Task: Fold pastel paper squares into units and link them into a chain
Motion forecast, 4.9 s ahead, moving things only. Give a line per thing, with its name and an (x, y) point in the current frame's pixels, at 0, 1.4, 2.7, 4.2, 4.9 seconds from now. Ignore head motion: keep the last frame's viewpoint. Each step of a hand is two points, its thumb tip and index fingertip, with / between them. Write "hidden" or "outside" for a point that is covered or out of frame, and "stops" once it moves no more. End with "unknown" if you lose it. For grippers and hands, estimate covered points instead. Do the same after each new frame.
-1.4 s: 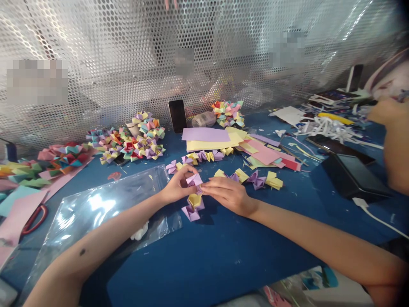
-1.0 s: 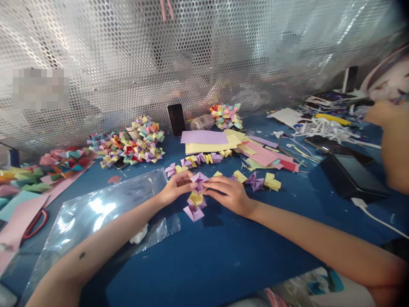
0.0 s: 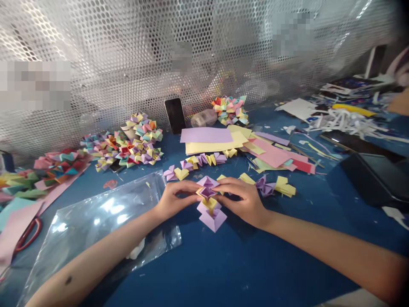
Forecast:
purple and yellow origami chain: (210, 204) (204, 194) (209, 200) (251, 202) (246, 201)
left hand: (202, 200)/(202, 190) (198, 193)/(194, 177) (200, 195)/(202, 190) (179, 126)/(177, 124) (177, 126)/(176, 126)
right hand: (216, 197)/(212, 191) (214, 189)/(208, 183) (214, 192)/(211, 192) (255, 191)/(251, 192) (247, 193)/(245, 192)

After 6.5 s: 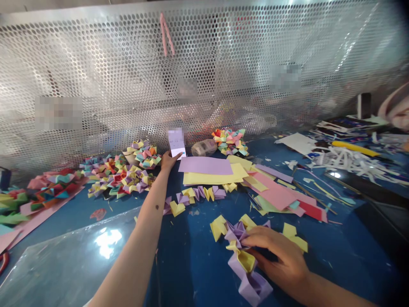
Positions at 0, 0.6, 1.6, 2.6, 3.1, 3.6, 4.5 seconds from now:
left hand: (177, 151)/(176, 153) (175, 147)/(177, 150) (174, 137)/(175, 138) (173, 136)/(174, 139) stops

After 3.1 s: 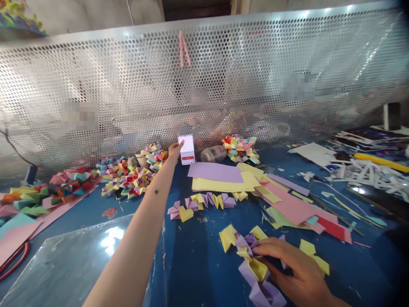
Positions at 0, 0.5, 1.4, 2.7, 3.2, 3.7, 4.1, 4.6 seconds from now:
purple and yellow origami chain: (257, 269) (257, 269) (257, 268) (256, 268) (256, 268) (256, 272) (252, 288) outside
left hand: (183, 141)/(184, 144) (183, 141)/(184, 144) (180, 140)/(183, 143) (186, 146)/(185, 146) (185, 146)/(185, 146) (191, 153)/(180, 144) (202, 250)/(211, 223) outside/(216, 263)
right hand: (259, 257)/(255, 253) (260, 256)/(255, 252) (261, 256)/(255, 253) (260, 254)/(254, 252) (259, 254)/(254, 252) (261, 257)/(253, 254) (259, 272)/(253, 271) (232, 293)/(224, 294)

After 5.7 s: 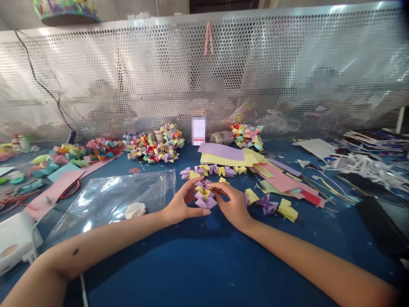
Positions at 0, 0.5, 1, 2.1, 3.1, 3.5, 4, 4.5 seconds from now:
purple and yellow origami chain: (204, 194) (199, 196) (198, 203) (198, 190) (195, 190) (193, 192) stops
yellow folded paper unit: (223, 181) (223, 181) (223, 181) (223, 181) (224, 188) (211, 191) (217, 188) (211, 196)
left hand: (209, 214)/(204, 179) (202, 204)/(198, 192) (200, 206)/(196, 200) (204, 199)/(203, 188) (203, 196)/(199, 186) (199, 189)/(196, 185) (204, 198)/(199, 191) (205, 195)/(202, 192)
right hand: (216, 192)/(208, 187) (211, 198)/(203, 194) (203, 213)/(202, 201) (205, 206)/(209, 203) (221, 192)/(222, 185) (207, 194)/(213, 186) (215, 191)/(215, 186) (212, 198)/(205, 191)

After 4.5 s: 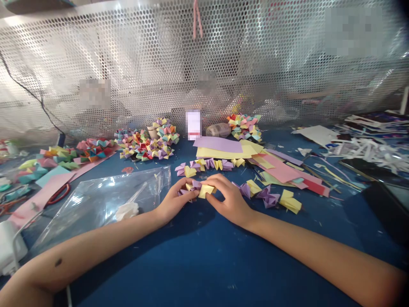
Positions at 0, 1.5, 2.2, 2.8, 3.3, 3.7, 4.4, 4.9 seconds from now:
purple and yellow origami chain: (190, 189) (190, 199) (189, 203) stops
yellow folded paper unit: (206, 191) (207, 194) (207, 201) (205, 196) (204, 202) (208, 197) (202, 210) (202, 213)
right hand: (208, 193)/(200, 186) (213, 191)/(201, 191) (213, 197)/(200, 199) (211, 193)/(203, 192) (211, 199)/(200, 199) (210, 197)/(202, 187) (208, 201)/(196, 199) (211, 206)/(202, 206)

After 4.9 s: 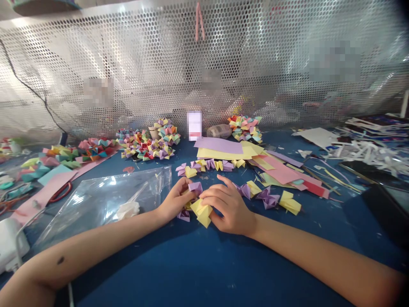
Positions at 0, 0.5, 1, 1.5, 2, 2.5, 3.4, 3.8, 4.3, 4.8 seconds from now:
yellow folded paper unit: (202, 212) (202, 214) (202, 216) (207, 199) (207, 187) (206, 190) (208, 202) (214, 200) (202, 195) (198, 203)
left hand: (202, 191)/(193, 189) (202, 195)/(193, 190) (201, 195)/(193, 189) (202, 195)/(194, 189) (196, 194)/(191, 188) (192, 189)/(190, 183) (194, 190)/(189, 182) stops
right hand: (211, 206)/(203, 205) (210, 210)/(202, 206) (210, 212)/(202, 208) (212, 198)/(207, 189) (213, 189)/(210, 180) (215, 192)/(201, 184) (215, 210)/(197, 195) (205, 198)/(202, 184) (204, 217)/(195, 212) (208, 210)/(195, 205)

